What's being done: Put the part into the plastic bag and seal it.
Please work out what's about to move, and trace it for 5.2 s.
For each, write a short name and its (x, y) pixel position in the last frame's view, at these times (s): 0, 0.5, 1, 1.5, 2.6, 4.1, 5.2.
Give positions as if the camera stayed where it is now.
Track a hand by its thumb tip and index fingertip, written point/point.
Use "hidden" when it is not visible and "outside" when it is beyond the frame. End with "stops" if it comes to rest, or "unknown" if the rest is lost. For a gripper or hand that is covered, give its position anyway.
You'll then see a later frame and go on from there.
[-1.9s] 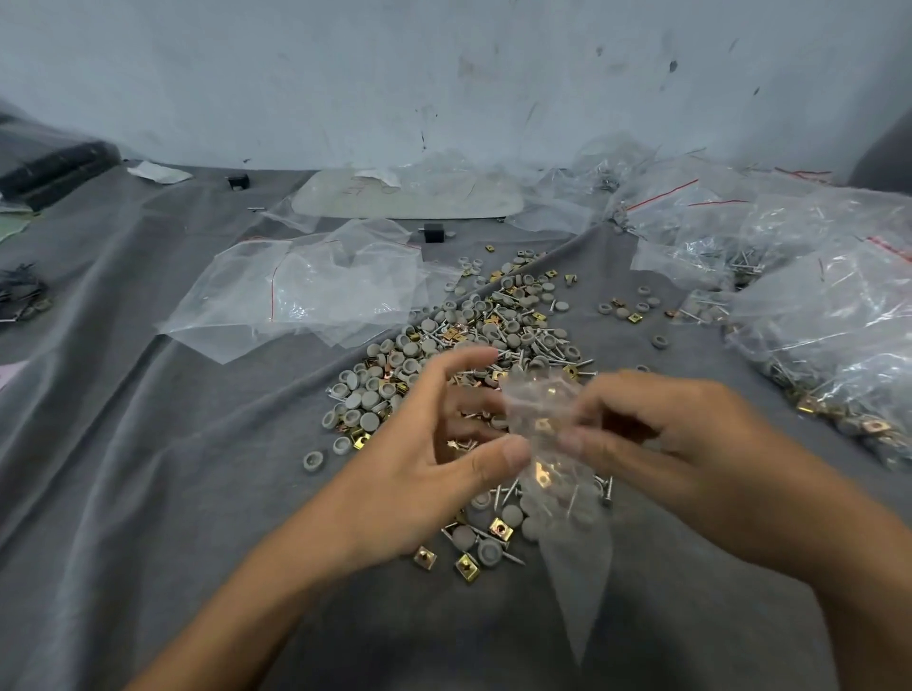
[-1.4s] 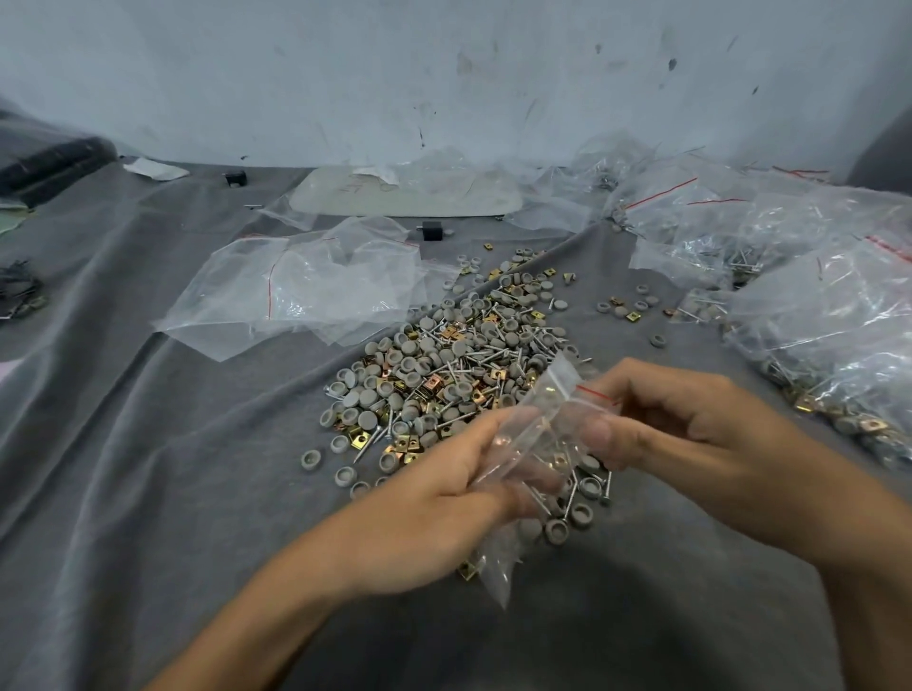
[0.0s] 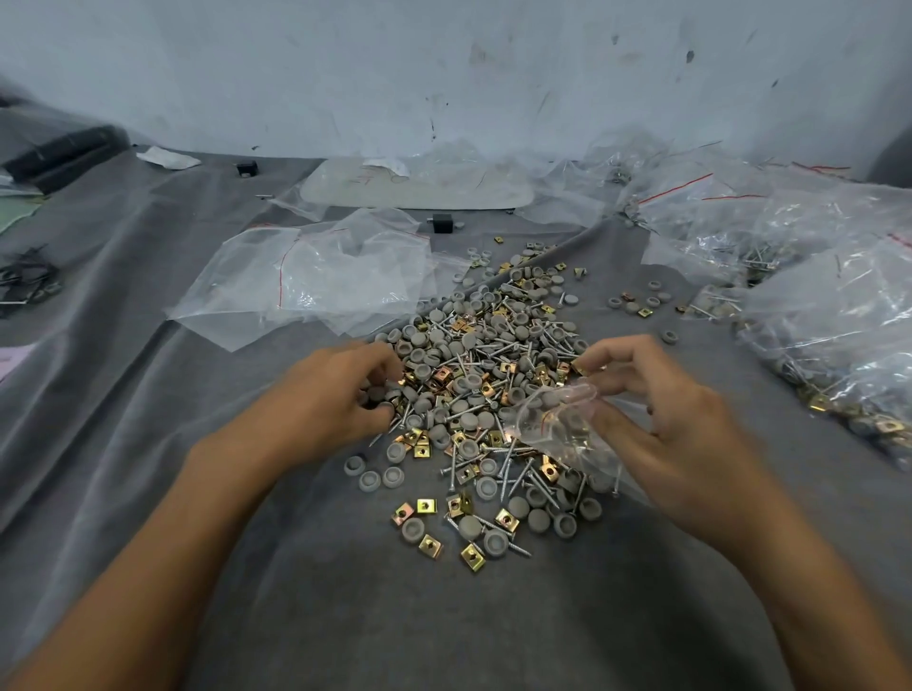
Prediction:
clear zip bag with red stripe: (584, 435) (570, 420) (562, 431) stops
small gray plastic caps: hidden hidden (374, 369) (504, 420) hidden hidden hidden
left hand: (392, 412)/(404, 384) (388, 401)/(394, 381) (383, 384)/(387, 369) (509, 433)/(517, 413) (423, 353)/(455, 325) (416, 328)/(426, 322) (386, 378)/(385, 368)
right hand: (580, 403)/(577, 375) (584, 400)/(566, 378) (568, 408)/(550, 386) (558, 412)/(540, 389) (566, 410)/(546, 385) stops

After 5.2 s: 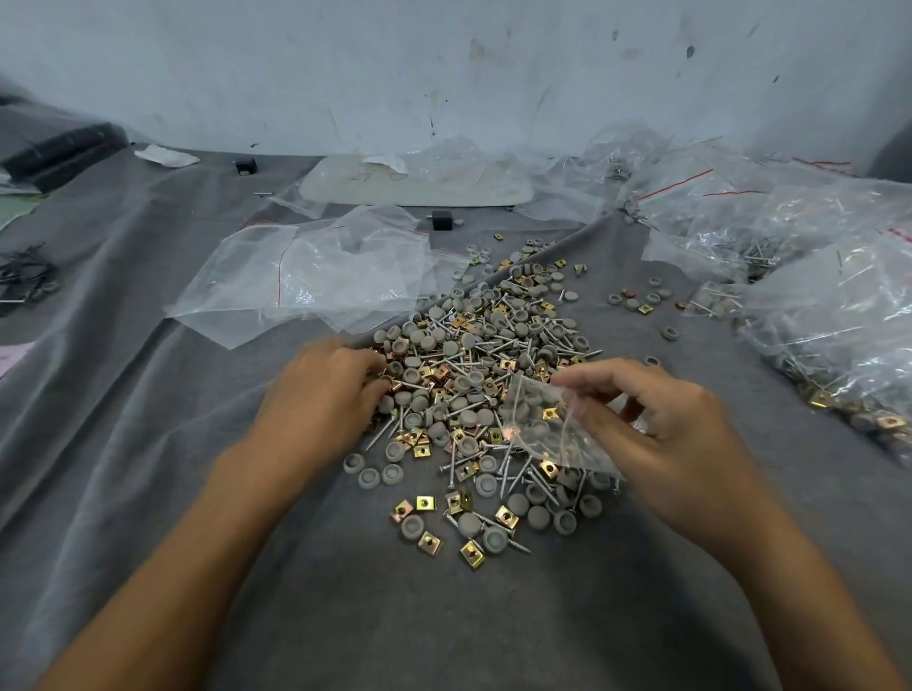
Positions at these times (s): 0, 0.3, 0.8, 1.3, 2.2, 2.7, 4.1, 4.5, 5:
clear zip bag with red stripe: (561, 427) (566, 426) (571, 418) (575, 418) (570, 419) (565, 425) (577, 412) stops
silver screw: hidden hidden hidden hidden (458, 385) (531, 400) hidden hidden hidden
left hand: (385, 376)/(384, 365) (432, 370)/(412, 373) (493, 413)/(487, 417) (525, 454)/(506, 439) (463, 394)/(450, 413) (534, 408)/(527, 424) (455, 368)/(466, 362) (545, 458)/(516, 439) (533, 474)/(541, 454)
right hand: (570, 407)/(551, 385) (575, 404)/(556, 382) (586, 391)/(570, 368) (590, 393)/(572, 368) (581, 396)/(562, 372) (567, 404)/(549, 384) (595, 388)/(579, 363) stops

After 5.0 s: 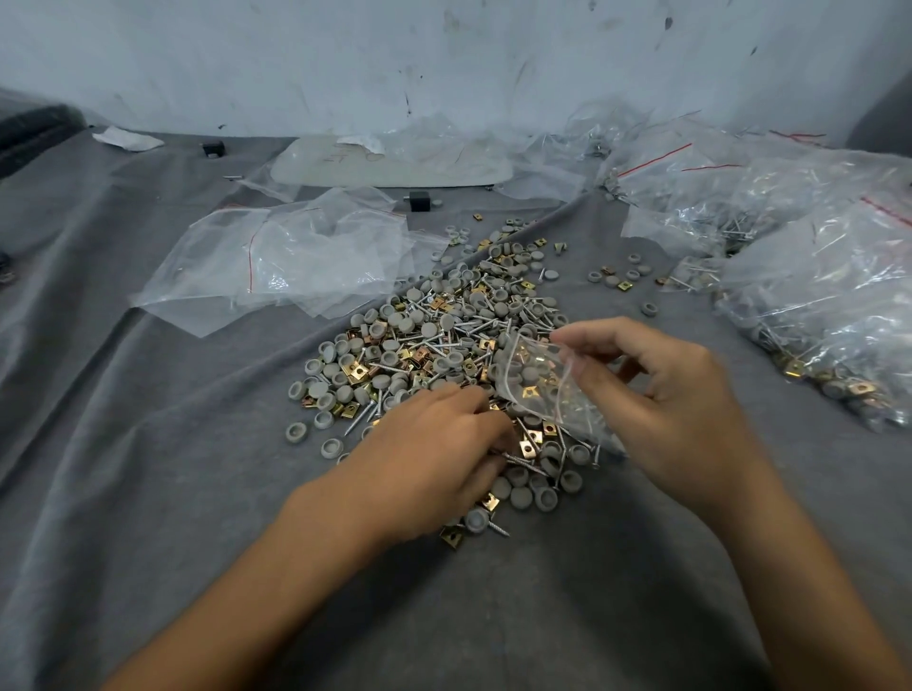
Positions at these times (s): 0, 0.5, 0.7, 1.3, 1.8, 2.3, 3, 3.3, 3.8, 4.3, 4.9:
clear zip bag with red stripe: (554, 393) (554, 393) (551, 394) (551, 395) (541, 401) (544, 402) (594, 371) (655, 346) (681, 360) (641, 370) (618, 372)
silver screws: hidden (491, 471) (482, 460) (447, 373) (506, 375) (506, 367) hidden hidden hidden hidden hidden
left hand: (513, 452)/(521, 432) (483, 471)/(468, 452) (474, 460)/(456, 446) (439, 385)/(425, 399) (499, 390)/(491, 403) (498, 385)/(496, 392) (457, 341)/(464, 319) (462, 368)/(467, 364) (489, 393)/(501, 385) (496, 406)/(505, 380) (503, 411)/(478, 414)
right hand: (569, 364)/(553, 340) (567, 367)/(548, 344) (562, 368)/(546, 345) (564, 371)/(547, 348) (547, 378)/(528, 357) (551, 375)/(531, 352) (612, 325)/(609, 301) (688, 291)/(695, 266) (700, 295)/(705, 273) (659, 305)/(659, 285) (641, 315)/(639, 288)

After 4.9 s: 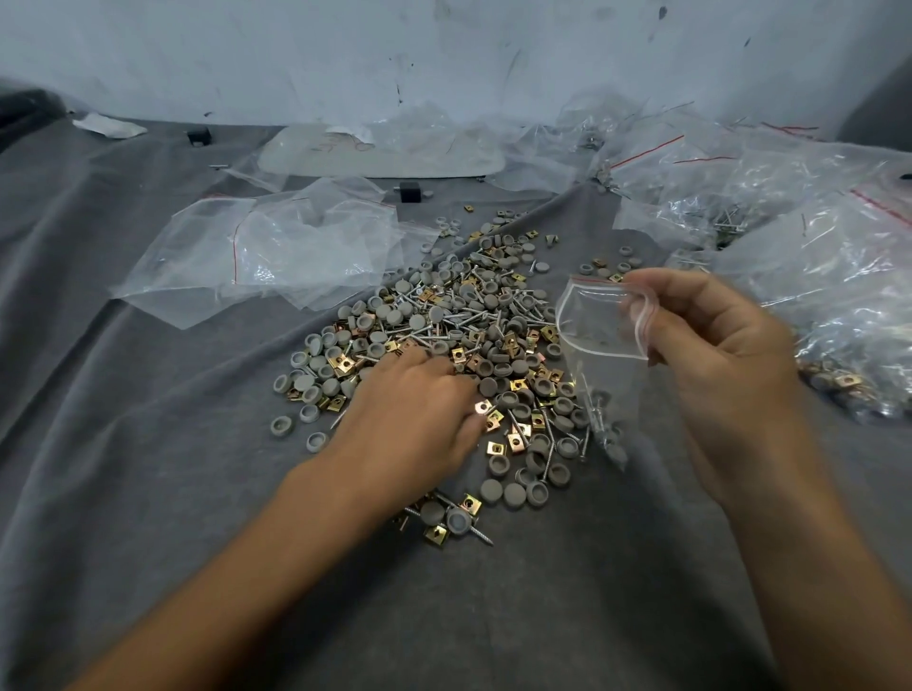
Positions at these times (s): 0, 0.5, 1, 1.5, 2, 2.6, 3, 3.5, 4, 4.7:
clear zip bag with red stripe: (606, 365) (603, 366) (595, 369) (580, 377) (566, 380) (527, 389) (526, 391) (555, 381) stops
brass square clip nuts: hidden hidden hidden (480, 428) (455, 404) (487, 340) (495, 333) hidden hidden hidden
left hand: (491, 404)/(466, 408) (507, 406)/(474, 397) (515, 410)/(498, 398) (489, 429)/(468, 425) (473, 402)/(460, 406) (498, 350)/(492, 359) (498, 343)/(498, 347) (491, 377)/(493, 376) (509, 454)/(526, 429) (526, 441)/(521, 418)
right hand: (629, 307)/(628, 279) (627, 309)/(626, 282) (616, 313)/(613, 289) (597, 323)/(591, 298) (582, 329)/(571, 308) (542, 351)/(521, 333) (542, 352)/(521, 331) (576, 331)/(562, 310) stops

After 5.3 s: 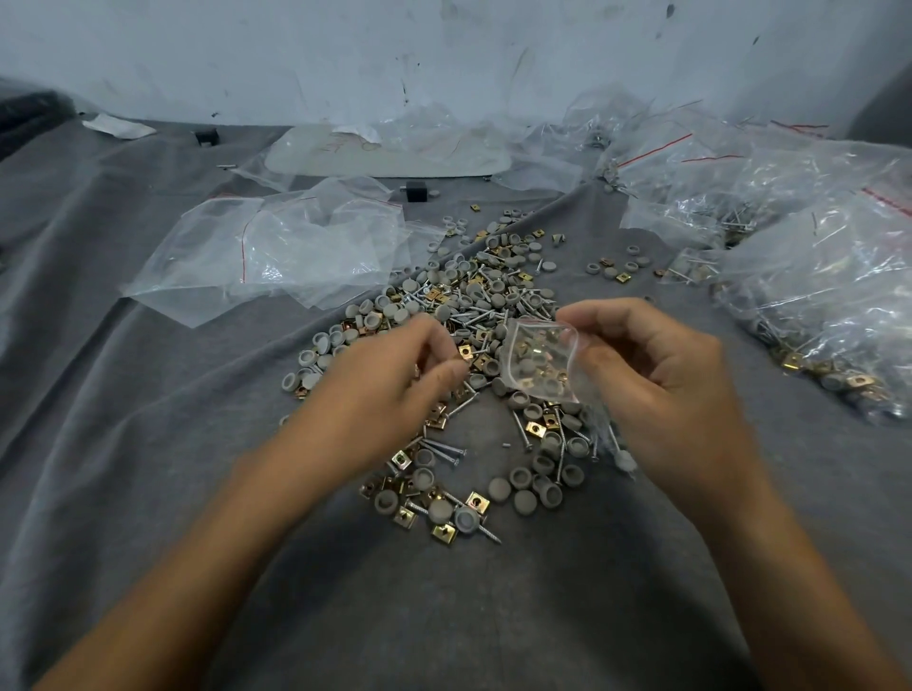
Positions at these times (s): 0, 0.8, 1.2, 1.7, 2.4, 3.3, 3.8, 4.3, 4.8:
clear zip bag with red stripe: (561, 385) (535, 391) (536, 391) (535, 391) (532, 392) (526, 372) (492, 365) (501, 331) (490, 322)
left hand: (470, 368)/(458, 374) (517, 365)/(513, 354) (426, 394)/(415, 400) (436, 421)/(433, 406) (501, 372)/(511, 358) (489, 289)/(497, 297) (482, 266)/(493, 279) (465, 244)/(474, 260) (427, 238)/(435, 257)
right hand: (573, 338)/(558, 318) (546, 356)/(525, 335) (550, 353)/(531, 332) (547, 356)/(528, 332) (545, 354)/(526, 336) (664, 220)/(570, 245) (497, 284)/(499, 284) (555, 261)/(556, 277) (583, 281)/(582, 293)

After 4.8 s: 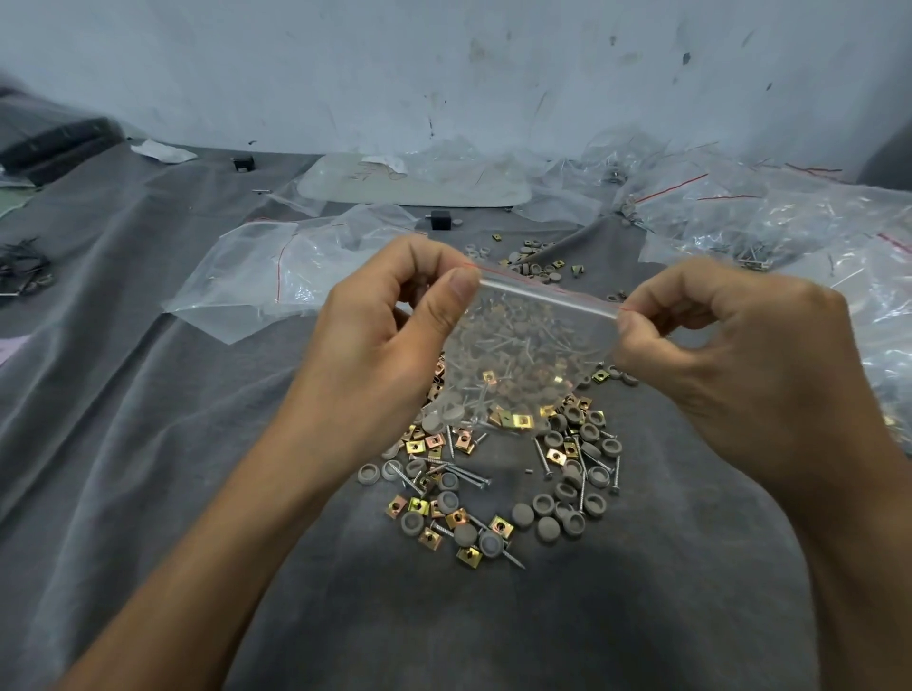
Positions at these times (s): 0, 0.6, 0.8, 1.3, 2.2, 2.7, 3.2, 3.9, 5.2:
clear zip bag with red stripe: (527, 353) (730, 364) (882, 307) stops
clear zip bag with red stripe: hidden hidden hidden (336, 260) (337, 266) (314, 247) (429, 295) (446, 399) (487, 342)
left hand: (472, 274)/(478, 292) (376, 300)/(374, 287) (361, 292)/(362, 290) (328, 316)/(329, 286) (325, 300)/(321, 306) (258, 234)/(280, 238) (338, 205)/(420, 213) (391, 325)/(393, 344) (489, 380)/(468, 358)
right hand: (616, 319)/(614, 329) (858, 313)/(854, 336) outside (649, 374)/(642, 347) (545, 386)/(532, 370) (542, 388)/(528, 372) (484, 388)/(482, 346) (524, 370)/(548, 377) (508, 371)/(491, 369)

